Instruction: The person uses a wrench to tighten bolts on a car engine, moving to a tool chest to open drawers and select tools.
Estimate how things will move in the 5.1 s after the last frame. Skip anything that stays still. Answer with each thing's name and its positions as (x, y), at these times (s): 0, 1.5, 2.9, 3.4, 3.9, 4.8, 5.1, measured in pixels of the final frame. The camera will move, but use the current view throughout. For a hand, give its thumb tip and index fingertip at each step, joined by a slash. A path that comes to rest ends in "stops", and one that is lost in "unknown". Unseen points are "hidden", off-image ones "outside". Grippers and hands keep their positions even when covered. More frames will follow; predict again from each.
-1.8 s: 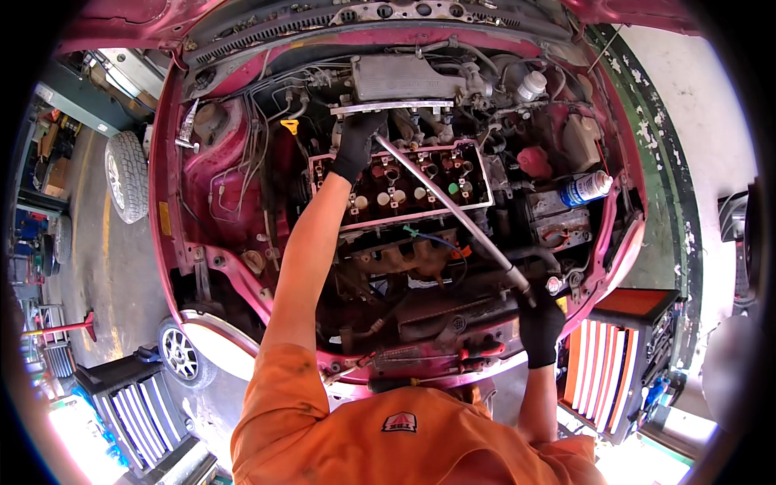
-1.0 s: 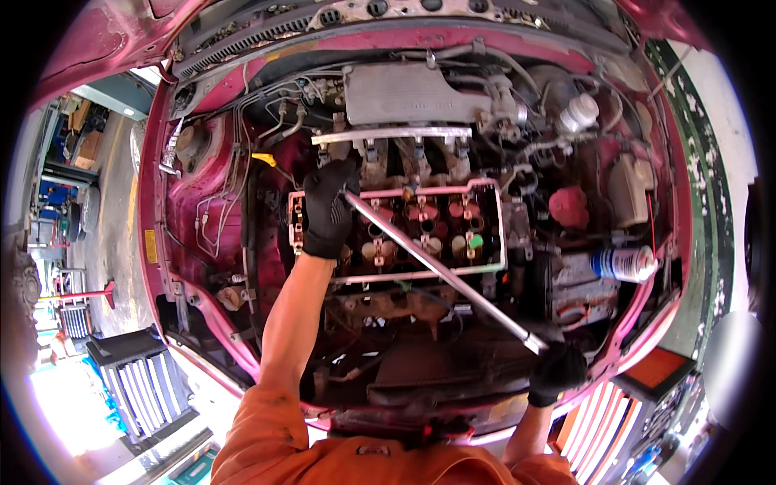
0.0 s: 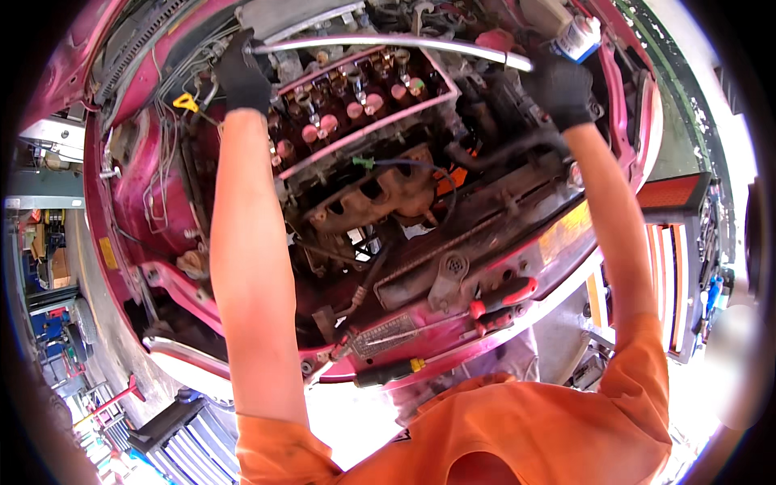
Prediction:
long chrome wrench (breaker bar): (406, 41) (265, 241) outside (413, 167) (283, 279) (219, 225) (230, 276)
left hand: (251, 45)/(254, 32) (269, 37)/(282, 38) (231, 39)/(236, 33) (266, 61)/(276, 76) (283, 82)/(298, 82) (294, 70)/(308, 90) (282, 77)/(302, 84)
right hand: (524, 70)/(531, 55) (287, 395)/(289, 386) (517, 4)/outside (542, 291)/(562, 284) (315, 430)/(317, 435) (192, 391)/(187, 390) (224, 419)/(210, 418)

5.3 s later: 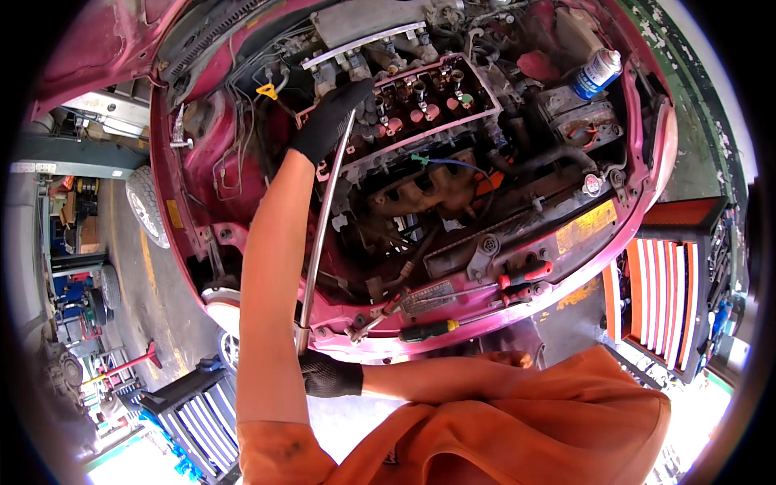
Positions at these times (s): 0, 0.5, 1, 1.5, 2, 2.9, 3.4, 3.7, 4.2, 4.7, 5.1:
long chrome wrench (breaker bar): (318, 240) (362, 240) (484, 167) (485, 128) (426, 46) (476, 137) (449, 140) (384, 109) (295, 117) (410, 140) (382, 124)
left hand: (358, 86)/(370, 89) (347, 87)/(359, 87) (326, 89)/(336, 93) (349, 90)/(353, 93) (339, 85)/(345, 86) (432, 24)/(436, 31) (446, 26)/(447, 32) (460, 37)/(457, 47) (425, 16)/(420, 33) (449, 28)/(442, 46) (429, 22)/(430, 42)
right hand: (278, 365)/(270, 368) (360, 389)/(382, 389) (567, 235)/(580, 236) (583, 151)/(588, 145) (496, 9)/(495, 9) (498, 261)/(501, 272) (443, 275)/(437, 287) (287, 212)/(279, 228) (260, 208)/(254, 218) (346, 273)/(331, 280) (322, 254)/(300, 256)

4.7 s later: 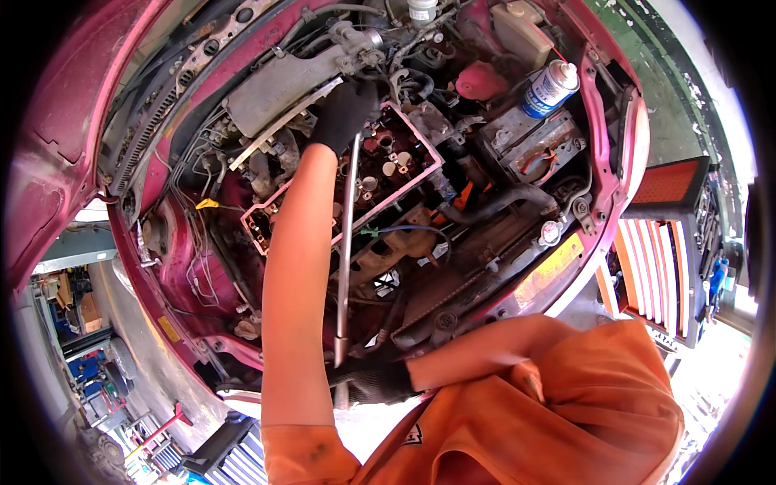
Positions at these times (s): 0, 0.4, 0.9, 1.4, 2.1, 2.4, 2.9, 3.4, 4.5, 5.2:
long chrome wrench (breaker bar): (346, 249) (317, 231) (331, 259) (422, 240) (463, 192) (474, 168) (484, 143) (342, 248) (461, 267) (361, 299)
left hand: (368, 84)/(367, 104) (345, 85)/(351, 105) (340, 88)/(341, 102) (316, 95)/(316, 106) (355, 81)/(361, 90) (350, 87)/(349, 86) (342, 70)/(343, 79) (361, 86)/(360, 104) (366, 116)/(371, 133) (388, 130)/(387, 150)
right hand: (319, 379)/(310, 383) (299, 359)/(282, 359) (319, 375)/(337, 383) (484, 346)/(503, 334) (543, 273)/(548, 261) (565, 226)/(568, 216) (574, 207)/(578, 194) (346, 386)/(343, 378) (518, 368)/(518, 373) (349, 410)/(347, 407)

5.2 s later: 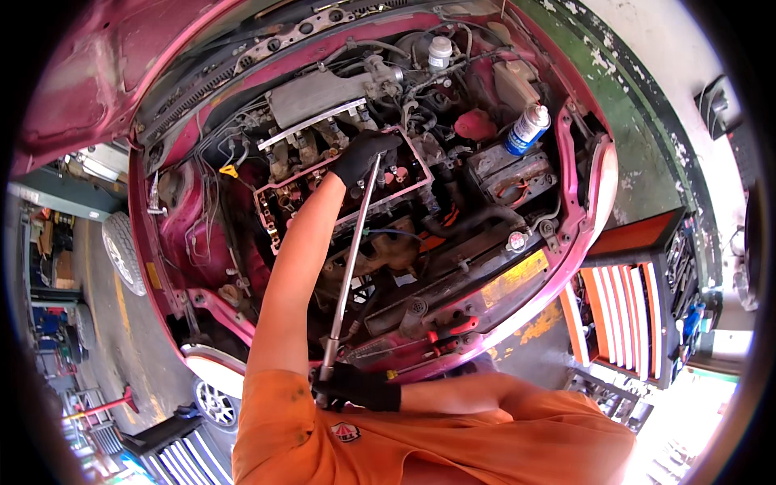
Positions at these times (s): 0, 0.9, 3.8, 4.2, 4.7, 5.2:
long chrome wrench (breaker bar): (349, 269) (366, 270) (487, 227) (484, 150) (457, 244) (483, 154)
left hand: (396, 140)/(392, 156) (394, 137)/(381, 149) (385, 129)/(386, 141) (364, 133)/(369, 145) (382, 133)/(382, 150) (383, 135)/(382, 128)
right hand: (316, 381)/(314, 382) (339, 384)/(356, 393) (573, 278)/(565, 278) (568, 148)/(569, 138) (523, 327)/(519, 321) (564, 169)/(564, 160)

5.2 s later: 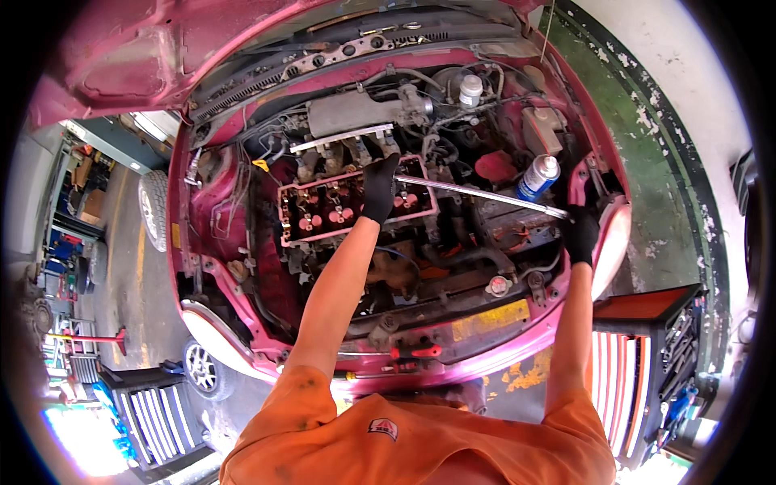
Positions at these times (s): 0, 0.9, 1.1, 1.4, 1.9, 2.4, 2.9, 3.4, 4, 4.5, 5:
long chrome wrench (breaker bar): (485, 195) (360, 237) (321, 245) (366, 246) (390, 223) (391, 226) (395, 237) (413, 229) (428, 206) (439, 188) (319, 264)
left hand: (394, 164)/(395, 156) (356, 136)/(358, 145) (350, 141)/(351, 151) (346, 139)/(352, 144) (347, 139)/(351, 146) (353, 132)/(356, 138) (351, 139)/(354, 141) (350, 125)/(356, 134) (361, 105)/(360, 115) (338, 126)/(342, 138) (353, 126)/(349, 139)
right hand: (568, 222)/(569, 212) (367, 363)/(372, 358) (311, 365)/(309, 371) (384, 334)/(381, 346) (441, 329)/(447, 343) (427, 325)/(425, 320) (435, 335)/(445, 318) (459, 310)/(463, 302) (520, 250)/(537, 229) (522, 241)/(529, 229) (302, 371)/(306, 348)

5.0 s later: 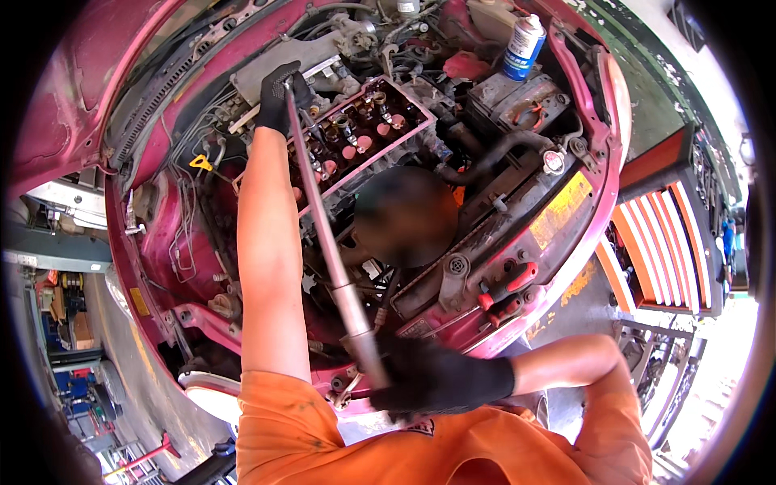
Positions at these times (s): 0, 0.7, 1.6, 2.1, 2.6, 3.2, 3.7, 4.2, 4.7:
long chrome wrench (breaker bar): (323, 230) (430, 124) (438, 88) (436, 191) (354, 247) (387, 248) (448, 183) (460, 186) (471, 151)
left hand: (295, 61)/(296, 77) (291, 68)/(297, 80) (281, 50)/(290, 62) (328, 79)/(332, 102) (327, 96)/(325, 116) (329, 96)/(330, 114) (311, 125)/(314, 128) (315, 114)/(320, 110) (304, 135)/(307, 129)
right hand: (376, 398)/(363, 361) (535, 195)/(534, 184) (571, 143)/(574, 133) (545, 334)/(556, 323) (397, 433)/(406, 416) (451, 359)/(460, 406) (547, 231)/(587, 259) (582, 232)/(579, 234) (592, 135)/(587, 146)

